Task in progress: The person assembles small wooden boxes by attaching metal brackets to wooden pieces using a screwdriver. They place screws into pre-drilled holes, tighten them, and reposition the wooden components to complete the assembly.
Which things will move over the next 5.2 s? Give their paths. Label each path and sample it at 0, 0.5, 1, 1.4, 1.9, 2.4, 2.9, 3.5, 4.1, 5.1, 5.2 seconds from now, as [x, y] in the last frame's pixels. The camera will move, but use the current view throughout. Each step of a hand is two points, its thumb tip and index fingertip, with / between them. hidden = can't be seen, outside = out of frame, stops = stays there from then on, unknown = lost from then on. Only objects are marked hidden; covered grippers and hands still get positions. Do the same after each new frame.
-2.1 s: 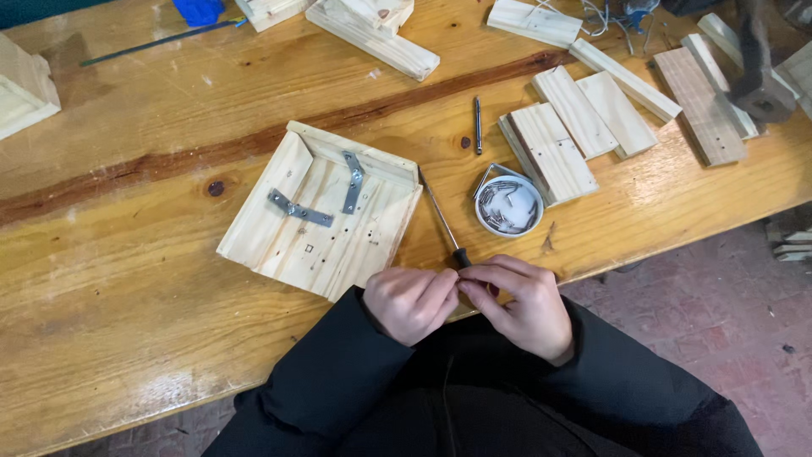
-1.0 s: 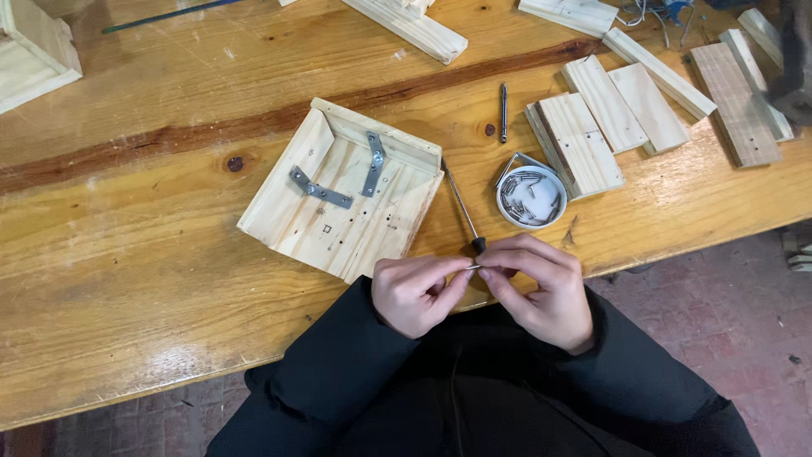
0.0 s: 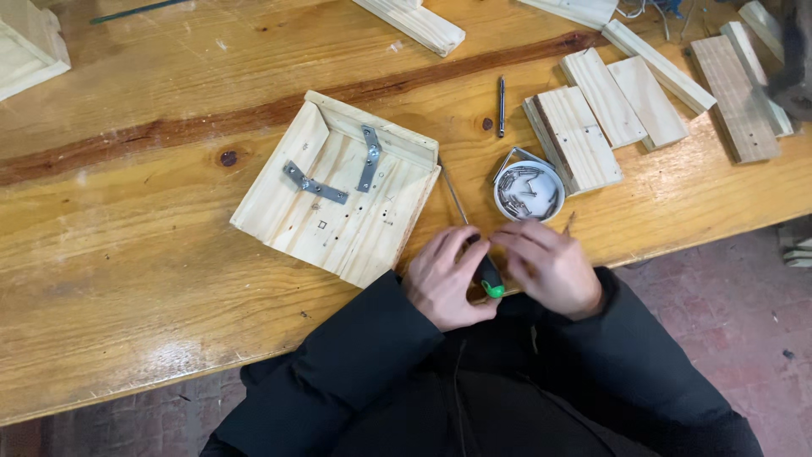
black and green screwdriver: [472, 237] [500, 201] [386, 87] [375, 81] [355, 74] [355, 74] [347, 86] [349, 85] stops
left hand: [492, 293]/[487, 246] [446, 229]/[417, 187] [388, 208]/[364, 182] [389, 210]/[364, 186] [386, 208]/[363, 189] stops
right hand: [508, 249]/[492, 241] [501, 225]/[531, 187] [371, 54]/outside [357, 50]/outside [358, 41]/outside [359, 28]/outside [354, 47]/[316, 11] [325, 46]/[336, 7] [352, 21]/outside [337, 27]/outside [331, 33]/outside

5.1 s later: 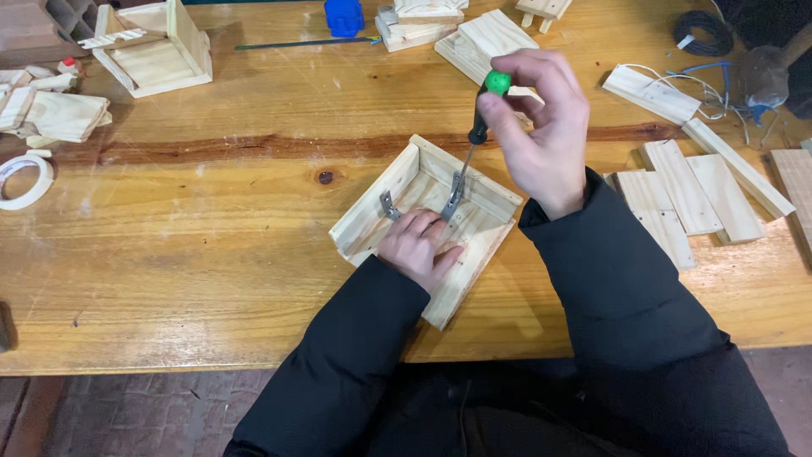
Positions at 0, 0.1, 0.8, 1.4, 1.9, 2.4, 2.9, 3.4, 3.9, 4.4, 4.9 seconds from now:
black and green screwdriver: [478, 132] [478, 135] [549, 137] [599, 242] [527, 232] stops
small wooden plank with metal bracket: [464, 176] [464, 176] [464, 176] [464, 176] [464, 176] [464, 176] [464, 176] [464, 176] [451, 172] [473, 163] [480, 204]
wooden box base with side wall and bracket: [417, 235] [417, 235] [417, 235] [417, 235] [417, 235] [417, 235] [417, 235] [417, 235] [417, 235] [403, 206] [405, 161]
small metal screw: hidden hidden hidden hidden [518, 264] [521, 288] [597, 261] hidden hidden hidden hidden
left hand: [462, 246]/[444, 224] [461, 246]/[444, 227] [447, 212]/[443, 202] [462, 206]/[460, 199] [510, 272]/[513, 267] [511, 288]/[518, 289] [475, 258]/[472, 248] [476, 274]/[468, 253] [473, 285]/[471, 261] [456, 269]/[459, 248] [436, 232]/[442, 213]
right hand: [486, 95]/[493, 70] [479, 98]/[492, 74] [590, 121]/[617, 81] [611, 277]/[652, 273] [535, 287]/[551, 283] [528, 288]/[525, 286] [600, 268]/[603, 266] [591, 265]/[594, 257] [465, 194]/[473, 149] [485, 181]/[488, 158] [504, 220]/[504, 193]

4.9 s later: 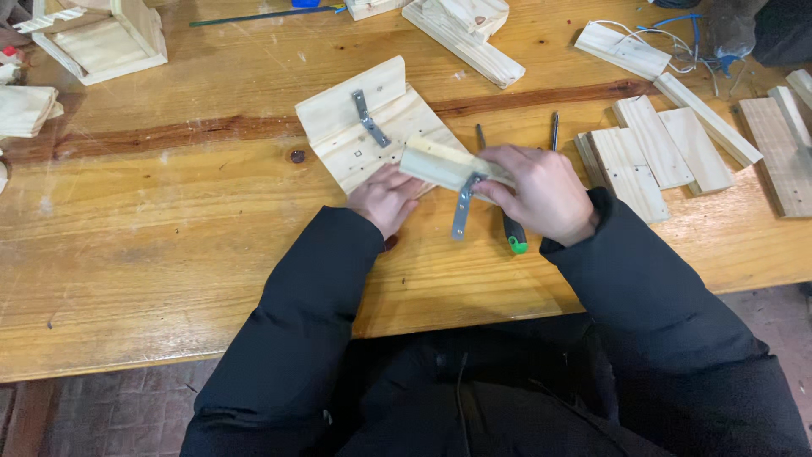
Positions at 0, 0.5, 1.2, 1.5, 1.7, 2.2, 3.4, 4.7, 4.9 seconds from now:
black and green screwdriver: [505, 201] [505, 201] [498, 198] [499, 197] [523, 187] [531, 247] [511, 243] stops
small wooden plank with metal bracket: [457, 170] [452, 210] [419, 179] [408, 187] [402, 190] [401, 204] [402, 213] stops
left hand: [416, 205]/[421, 185] [425, 208]/[432, 179] [421, 190]/[408, 195] [412, 188]/[406, 173] [388, 176]/[405, 177] [394, 194]/[402, 191] [393, 197]/[408, 184] stops
right hand: [482, 185]/[480, 158] [468, 220]/[470, 196] [493, 224]/[502, 199] [505, 224]/[513, 198] [537, 215]/[535, 187] [554, 259]/[544, 240] [552, 246]/[557, 251] [551, 236]/[539, 239] [548, 243]/[546, 234]

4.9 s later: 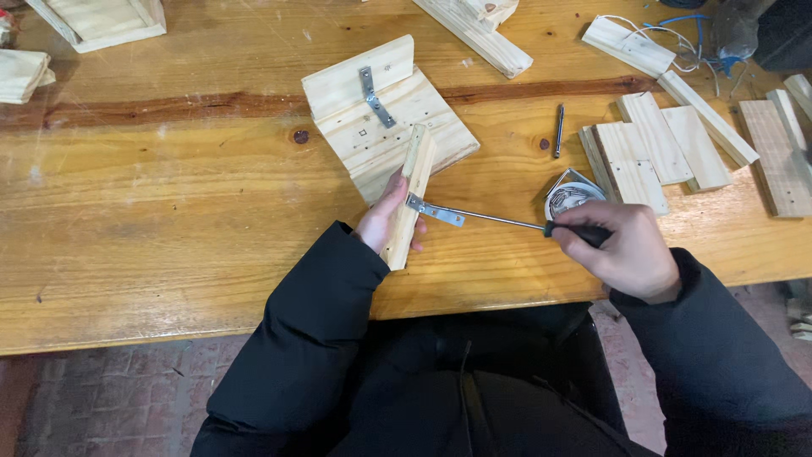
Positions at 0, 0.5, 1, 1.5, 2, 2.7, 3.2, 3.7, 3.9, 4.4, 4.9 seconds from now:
black and green screwdriver: [527, 225] [523, 226] [523, 225] [523, 226] [523, 224] [551, 185] [522, 187] stops
small wooden plank with metal bracket: [410, 197] [409, 196] [408, 195] [408, 195] [408, 194] [406, 193] [409, 195] [413, 198] [413, 197] [421, 197] [474, 207]
small metal screw: hidden hidden hidden hidden hidden [423, 204] [426, 205] [427, 205] [433, 207] [530, 210] [573, 216]
left hand: [404, 179]/[416, 163] [404, 178]/[418, 170] [403, 176]/[418, 165] [401, 178]/[418, 165] [402, 178]/[415, 162] [396, 176]/[408, 161] [400, 177]/[412, 161] [407, 180]/[419, 164] [407, 179]/[418, 163] [411, 179]/[424, 163] [470, 189]/[479, 180]
right hand: [557, 232]/[555, 223] [555, 240]/[555, 223] [554, 242]/[555, 224] [556, 241]/[554, 222] [552, 242]/[550, 220] [563, 211]/[565, 199] [527, 206]/[533, 195] [428, 210]/[432, 210] [434, 207]/[435, 207] [531, 217]/[533, 213] [573, 220]/[578, 217]

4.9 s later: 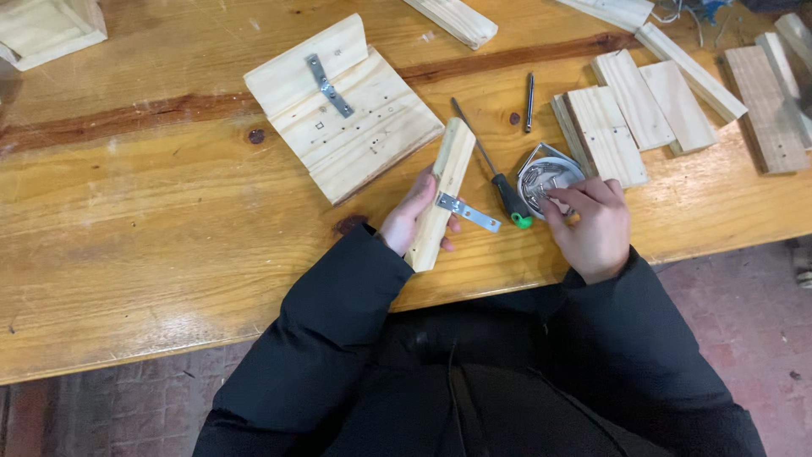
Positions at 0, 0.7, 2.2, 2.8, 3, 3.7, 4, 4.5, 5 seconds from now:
black and green screwdriver: [494, 169] [492, 170] [505, 219] [497, 220] [498, 224] [498, 225] [497, 226] [499, 224] [501, 221]
small wooden plank with metal bracket: [440, 194] [417, 185] [386, 189] [380, 194] [380, 194] [383, 195] [387, 197] [393, 204] [387, 196]
left hand: [431, 177]/[445, 165] [406, 171]/[418, 156] [381, 175]/[391, 143] [384, 181]/[390, 152] [382, 180]/[390, 150] [382, 175]/[393, 161] [394, 190]/[394, 167] [389, 189]/[400, 166] [384, 181]/[393, 164]
right hand: [546, 199]/[550, 195] [499, 202]/[508, 182] [549, 232]/[535, 218] [526, 234]/[522, 216] [525, 241]/[522, 217] [541, 230]/[529, 226] [527, 242]/[524, 226] [529, 240]/[529, 223] [534, 236]/[533, 218]

